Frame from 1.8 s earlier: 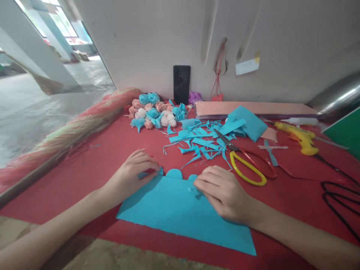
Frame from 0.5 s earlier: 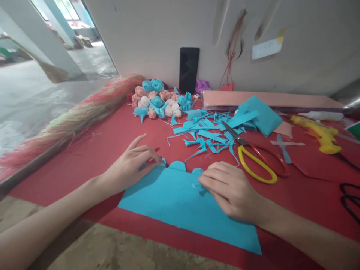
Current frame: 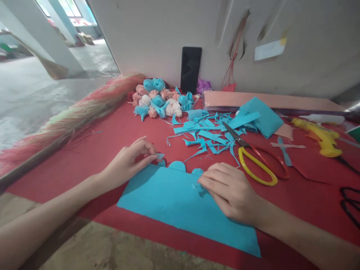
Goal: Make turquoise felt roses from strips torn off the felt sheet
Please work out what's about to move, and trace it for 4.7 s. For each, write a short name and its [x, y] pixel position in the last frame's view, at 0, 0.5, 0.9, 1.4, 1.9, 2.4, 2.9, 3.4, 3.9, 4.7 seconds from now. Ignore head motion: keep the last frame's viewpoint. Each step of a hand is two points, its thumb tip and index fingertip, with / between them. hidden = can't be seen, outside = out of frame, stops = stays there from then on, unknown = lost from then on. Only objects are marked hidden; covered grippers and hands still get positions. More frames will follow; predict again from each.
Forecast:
turquoise felt rosebud on wire stem: [197, 188] [243, 195] [260, 195] [274, 167] [267, 175] [259, 174] [253, 171] [250, 169] [248, 170] [265, 168]
turquoise felt petal: [159, 157] [209, 161] [241, 165] [250, 155] [259, 168] [254, 169] [247, 165] [244, 164] [241, 165] [253, 171]
left hand: [154, 155]/[153, 158] [208, 160]/[198, 151] [242, 172]/[244, 157] [245, 163]/[267, 170] [243, 171]/[278, 179] [250, 175]/[262, 187] [246, 174]/[264, 178] [241, 173]/[263, 176] [245, 174]/[257, 182] [247, 175]/[283, 180]
right hand: [209, 183]/[199, 188] [245, 179]/[226, 191] [260, 181]/[242, 192] [266, 173]/[247, 173] [251, 173]/[238, 163] [242, 173]/[230, 170] [236, 170]/[227, 173] [235, 170]/[229, 172] [235, 173]/[238, 174] [257, 180]/[262, 198]

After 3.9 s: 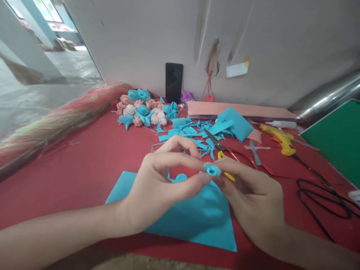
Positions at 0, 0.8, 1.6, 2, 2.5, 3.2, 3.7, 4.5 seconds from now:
turquoise felt rosebud on wire stem: [213, 171] [221, 169] [218, 175] [217, 174] [216, 175] [208, 173] [204, 180] [197, 187]
turquoise felt petal: [209, 167] [214, 172] [212, 179] [211, 176] [210, 177] [204, 173] hidden hidden
left hand: [211, 175]/[216, 180] [211, 176]/[229, 176] [212, 185]/[225, 186] [213, 185]/[224, 186] [211, 186]/[218, 187] [208, 179]/[203, 186] [206, 189]/[207, 187] [197, 198]/[206, 205]
right hand: [206, 175]/[204, 175] [216, 179]/[220, 193] [217, 185]/[220, 201] [215, 184]/[221, 198] [214, 188]/[218, 199] [208, 184]/[204, 193] [214, 186]/[214, 204] [212, 191]/[208, 213]

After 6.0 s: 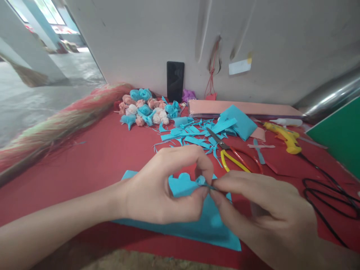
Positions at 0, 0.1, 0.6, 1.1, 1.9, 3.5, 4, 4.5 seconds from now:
turquoise felt rosebud on wire stem: [201, 181] [201, 183] [200, 185] [197, 194] [197, 192] [215, 186] [214, 193] [218, 193]
left hand: [199, 190]/[209, 191] [199, 190]/[209, 192] [198, 193]/[209, 194] [196, 202]/[206, 215] [197, 201]/[207, 211] [219, 197]/[229, 185] [221, 203]/[231, 187] [231, 221]/[235, 179]
right hand: [219, 185]/[215, 202] [220, 182]/[215, 203] [219, 189]/[213, 216] [212, 203]/[208, 227] [210, 206]/[215, 233] unknown

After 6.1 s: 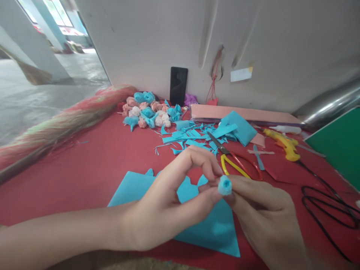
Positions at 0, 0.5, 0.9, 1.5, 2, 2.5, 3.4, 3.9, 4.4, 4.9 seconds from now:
turquoise felt rosebud on wire stem: [225, 185] [222, 197] [219, 197] [210, 188] [219, 185] [221, 189] [228, 205] [223, 203] [218, 197] [218, 205]
left hand: [223, 189]/[218, 189] [226, 200]/[227, 200] [223, 200]/[227, 201] [218, 198]/[221, 190] [217, 187]/[226, 183] [225, 199]/[227, 197] [221, 204]/[233, 206] [226, 205]/[232, 206] [216, 195]/[236, 192] [232, 213]/[242, 200]

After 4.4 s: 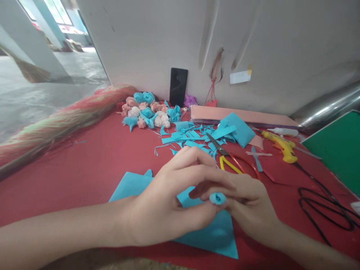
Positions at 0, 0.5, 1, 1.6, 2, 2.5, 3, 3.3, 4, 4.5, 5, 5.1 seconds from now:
turquoise felt rosebud on wire stem: [218, 199] [218, 207] [223, 177] [184, 196] [183, 200] [183, 201] [182, 201] [182, 202] [202, 195] [234, 190] [237, 180] [232, 177]
turquoise felt petal: [148, 173] [148, 173] [148, 173] [148, 173] [148, 173] [146, 173] [144, 171] [143, 169] hidden [211, 163] [221, 165] [221, 164]
left hand: [215, 197]/[236, 194] [231, 215]/[241, 201] [178, 158]/[201, 154] [144, 174]/[154, 173] [145, 175]/[148, 179] [145, 175]/[149, 178] [141, 169]/[144, 172] [142, 166]/[143, 167] [162, 171]/[160, 172] [215, 167]/[224, 166] [220, 168]/[227, 176] [219, 170]/[231, 178]
right hand: [209, 198]/[196, 205] [213, 208]/[189, 215] [215, 179]/[204, 186] [194, 193]/[184, 195] [195, 196]/[184, 197] [195, 196]/[183, 198] [194, 196]/[183, 197] [195, 198]/[184, 199] [209, 191]/[193, 193] [228, 187]/[209, 192] [234, 183]/[216, 186] [224, 179]/[213, 189]

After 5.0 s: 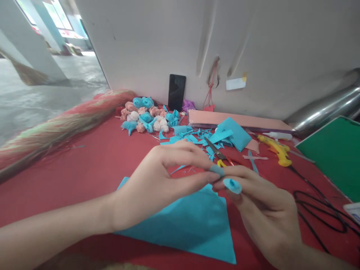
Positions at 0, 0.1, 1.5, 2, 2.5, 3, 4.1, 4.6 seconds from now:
turquoise felt rosebud on wire stem: [232, 185] [228, 182] [222, 180] [220, 181] [220, 179] [228, 175] [225, 182] [218, 181]
turquoise felt petal: [217, 171] [217, 171] [219, 174] [219, 174] [218, 173] [222, 171] [219, 179] [213, 179]
left hand: [217, 173]/[223, 181] [215, 175]/[227, 183] [221, 192]/[240, 184] [221, 189]/[235, 186] [221, 186]/[231, 185] [212, 177]/[232, 177] [221, 185]/[232, 192] [215, 187]/[215, 192]
right hand: [230, 188]/[213, 191] [221, 184]/[210, 194] [211, 184]/[209, 208] [210, 185]/[208, 184] [211, 185]/[206, 187] [221, 184]/[219, 186] [218, 190]/[214, 195] [206, 196]/[206, 197]

